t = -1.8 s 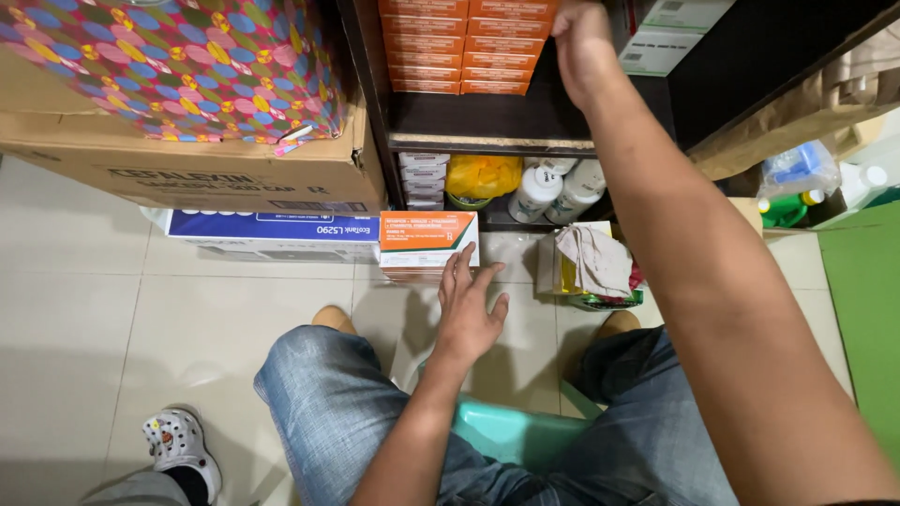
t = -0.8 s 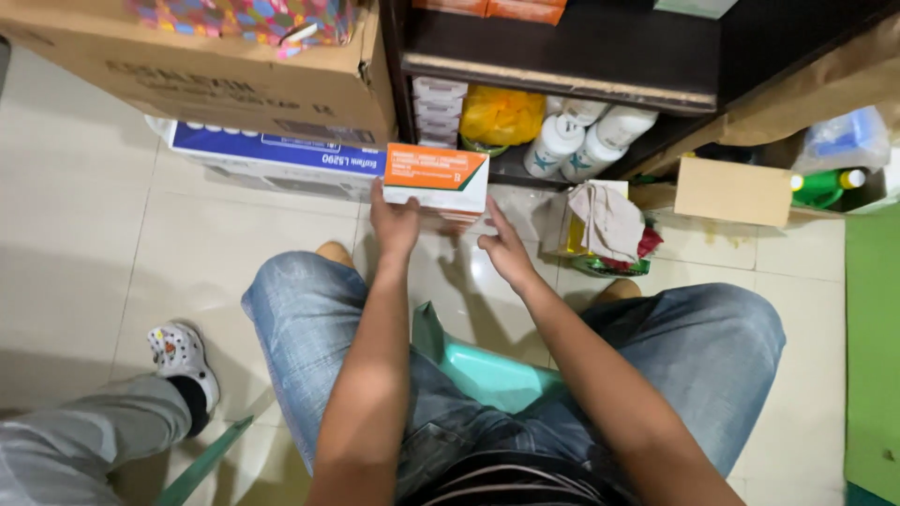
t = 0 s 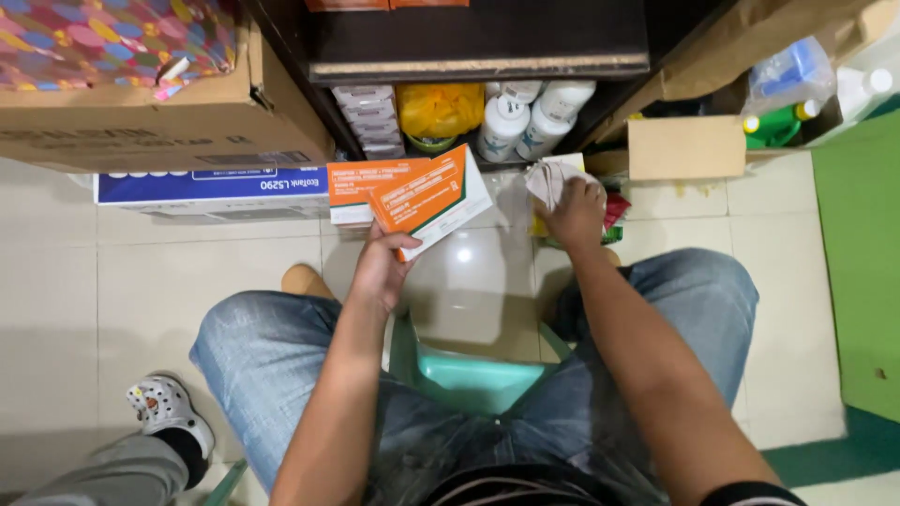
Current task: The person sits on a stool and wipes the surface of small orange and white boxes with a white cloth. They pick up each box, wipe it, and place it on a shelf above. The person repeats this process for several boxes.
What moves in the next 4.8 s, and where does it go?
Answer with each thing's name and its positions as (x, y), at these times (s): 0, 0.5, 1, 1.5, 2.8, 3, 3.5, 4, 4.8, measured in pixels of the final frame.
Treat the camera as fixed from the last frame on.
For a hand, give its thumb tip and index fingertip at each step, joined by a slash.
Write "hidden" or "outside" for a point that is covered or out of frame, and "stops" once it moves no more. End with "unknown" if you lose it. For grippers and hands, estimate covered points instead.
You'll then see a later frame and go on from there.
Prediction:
orange and white medicine box: (430, 201) (405, 196) (349, 211) stops
white cloth with thin stripes: (560, 183) (565, 197) (474, 225) (408, 241) (465, 239) (447, 267) (469, 230) (418, 235) (459, 221)
left hand: (420, 246)/(399, 206) (379, 213)/(364, 200) (358, 208)/(315, 201) (387, 216)/(416, 201) (445, 233)/(451, 234) (421, 225)/(456, 228) (439, 225)/(452, 221) (411, 220)/(434, 219) (432, 220)/(406, 192)
right hand: (536, 207)/(568, 183) (589, 181)/(587, 180) (515, 210)/(506, 182) (436, 270)/(441, 205) (475, 218)/(478, 184) (456, 236)/(458, 192) (510, 190)/(529, 158) (446, 248)/(431, 218) (486, 210)/(477, 202)

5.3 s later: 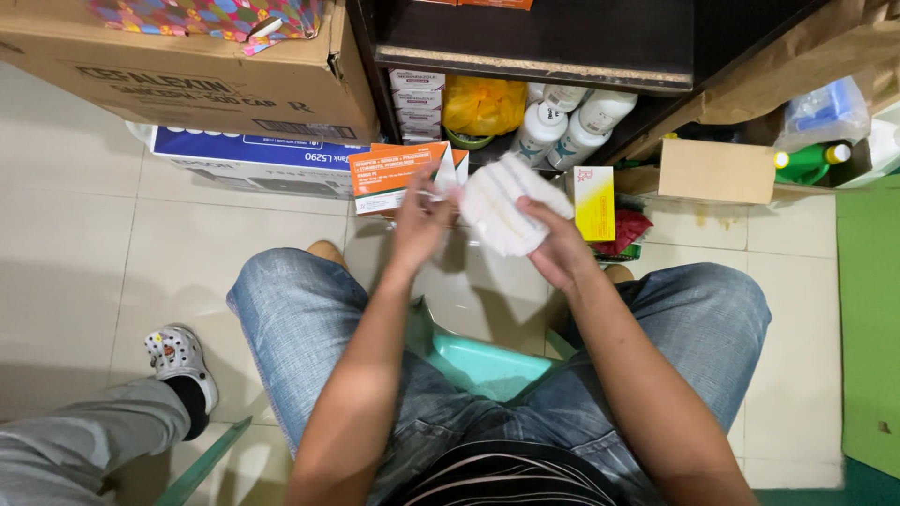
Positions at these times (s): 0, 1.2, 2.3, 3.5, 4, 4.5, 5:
orange and white medicine box: (404, 177) (482, 192) (504, 188) (472, 205) (423, 196) (419, 185) (510, 236)
white cloth with thin stripes: (510, 205) (463, 233) (558, 205) (495, 155) (516, 198) (530, 203) (556, 183)
left hand: (452, 188)/(432, 162) (416, 202)/(462, 199) (491, 223)/(458, 186) (416, 191)/(463, 185) (368, 191)/(431, 180) (408, 182)/(418, 170) (511, 290)/(515, 210)
right hand: (523, 203)/(516, 194) (447, 270)/(454, 213) (554, 188)/(551, 172) (481, 189)/(484, 143) (503, 235)/(513, 198) (547, 216)/(555, 210) (563, 197)/(555, 198)

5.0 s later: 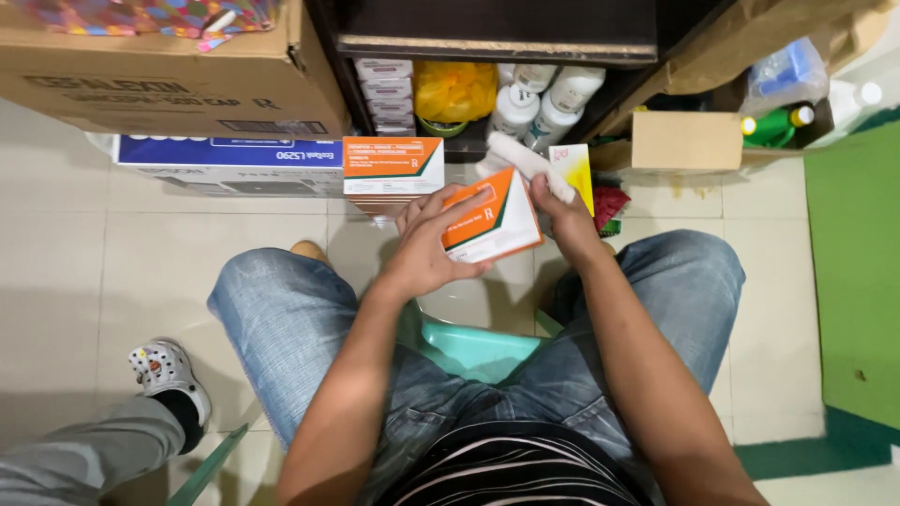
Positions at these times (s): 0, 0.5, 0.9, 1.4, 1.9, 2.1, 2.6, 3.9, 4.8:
orange and white medicine box: (485, 221) (467, 223) (453, 225) (434, 103) (395, 19) stops
orange and white medicine box: (394, 166) (394, 166) (394, 166) (394, 166) (394, 166) (394, 166) (394, 166) (458, 185) (449, 219)
white cloth with thin stripes: (526, 164) (578, 157) (569, 182) (560, 174) (560, 174) (560, 174) (560, 174) (573, 174) (454, 199)
left hand: (490, 274)/(488, 193) (469, 272)/(475, 199) (456, 267)/(461, 199) (433, 158)/(464, 77) (398, 91)/(404, 28) (399, 95)/(399, 26) (349, 193)/(325, 173) (426, 225)/(416, 204) (403, 202)/(445, 198)
right hand: (534, 177)/(526, 179) (553, 194)/(567, 163) (535, 176)/(538, 175) (491, 132)/(511, 114) (436, 73)/(452, 38) (446, 82)/(459, 43) (443, 196)/(456, 171) (570, 189)/(575, 191) (440, 216)/(457, 204)

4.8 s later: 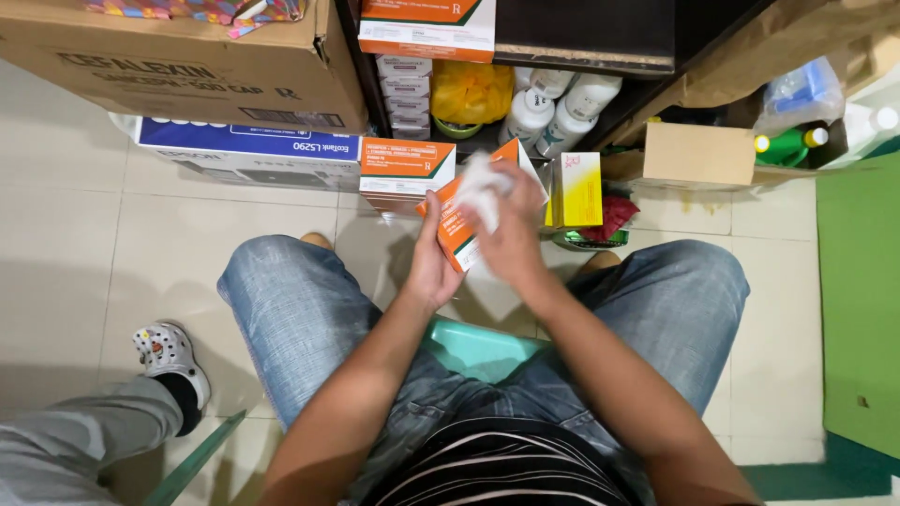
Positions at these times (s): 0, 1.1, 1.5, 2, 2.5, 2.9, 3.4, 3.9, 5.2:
orange and white medicine box: (481, 204) (475, 206) (492, 182) (441, 174) (442, 192) (452, 199) (403, 177) (422, 202) (470, 242)
white cloth with thin stripes: (482, 188) (496, 180) (548, 198) (428, 231) (424, 237) (489, 143) (510, 202) (462, 215) (607, 158)
left hand: (426, 194)/(465, 194) (434, 188)/(456, 191) (457, 208)/(457, 192) (428, 178)/(437, 159) (402, 194)/(446, 185) (415, 187)/(453, 183) (357, 167)/(406, 156) (373, 191)/(432, 181) (471, 284)/(491, 227)
right hand: (461, 210)/(478, 199) (473, 197)/(486, 179) (573, 162)/(541, 156) (427, 256)/(435, 217) (429, 256)/(430, 210) (471, 148)/(503, 123) (510, 209)/(517, 185) (478, 245)/(437, 232) (588, 191)/(591, 160)

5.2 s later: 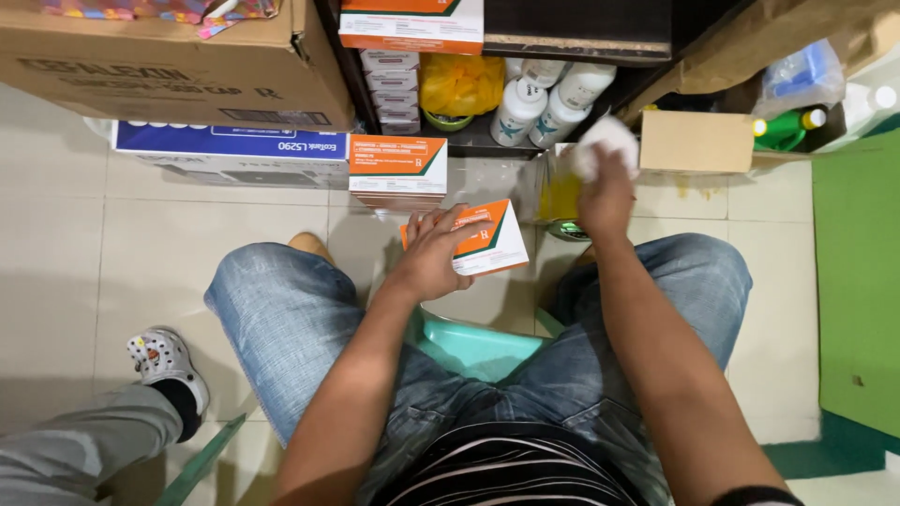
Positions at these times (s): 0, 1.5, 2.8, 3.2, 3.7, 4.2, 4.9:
orange and white medicine box: (468, 242) (431, 3) (420, 17) stops
orange and white medicine box: (398, 164) (398, 164) (398, 164) (480, 189) (462, 185) (463, 187) (487, 200)
white cloth with thin stripes: (606, 148) (587, 175) (587, 175) (579, 157) (543, 170) (566, 155) (516, 168)
left hand: (470, 283)/(489, 223) (429, 37)/outside (440, 199)/(439, 193) (448, 205)/(457, 204) (430, 187)/(445, 188) (420, 180)/(448, 181) (423, 200)/(460, 188)
right hand: (588, 182)/(590, 150) (512, 203)/(506, 194) (521, 179)/(531, 156) (556, 189)/(567, 169) (590, 121)/(568, 131) (547, 140)/(561, 137) (500, 165)/(519, 136)

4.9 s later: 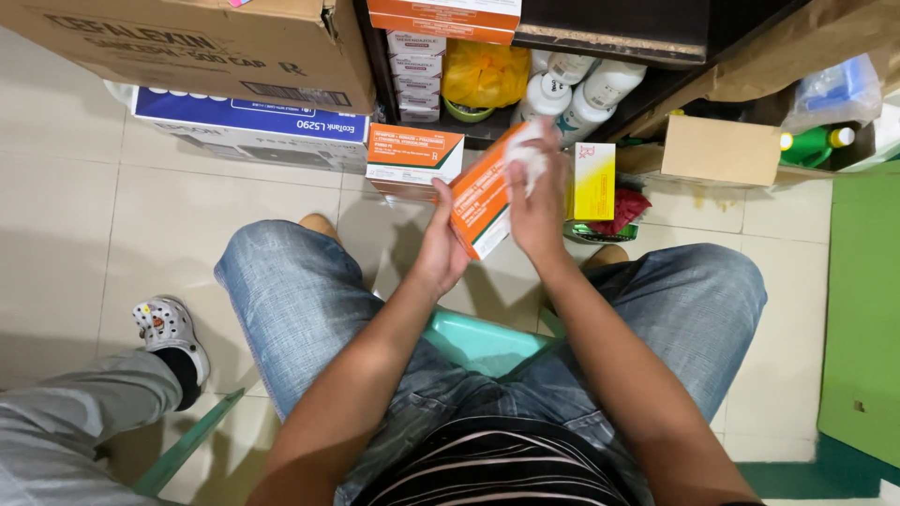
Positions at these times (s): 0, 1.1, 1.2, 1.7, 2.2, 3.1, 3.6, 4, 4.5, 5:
orange and white medicine box: (498, 190) (502, 172) (505, 172) (478, 182) (488, 211) (447, 171) (433, 192) (466, 187) (517, 217) (473, 185)
white cloth with thin stripes: (529, 159) (546, 192) (557, 178) (482, 188) (499, 150) (518, 211) (468, 215) (592, 160) (564, 178) (593, 159)
left hand: (434, 186)/(471, 178) (464, 184)/(478, 178) (496, 197)/(481, 183) (468, 198)/(451, 159) (458, 184)/(500, 193) (389, 158)/(444, 153) (389, 164)/(464, 168) (474, 203)/(444, 157) (517, 275)/(521, 199) (482, 238)/(487, 175)
right hand: (514, 155)/(534, 128) (581, 149)/(545, 148) (563, 152)/(544, 148) (468, 220)/(472, 188) (480, 166)/(503, 113) (494, 218)/(501, 198) (477, 249)/(440, 218) (578, 175)/(596, 146) (573, 186)/(570, 166) (553, 200)/(570, 171)

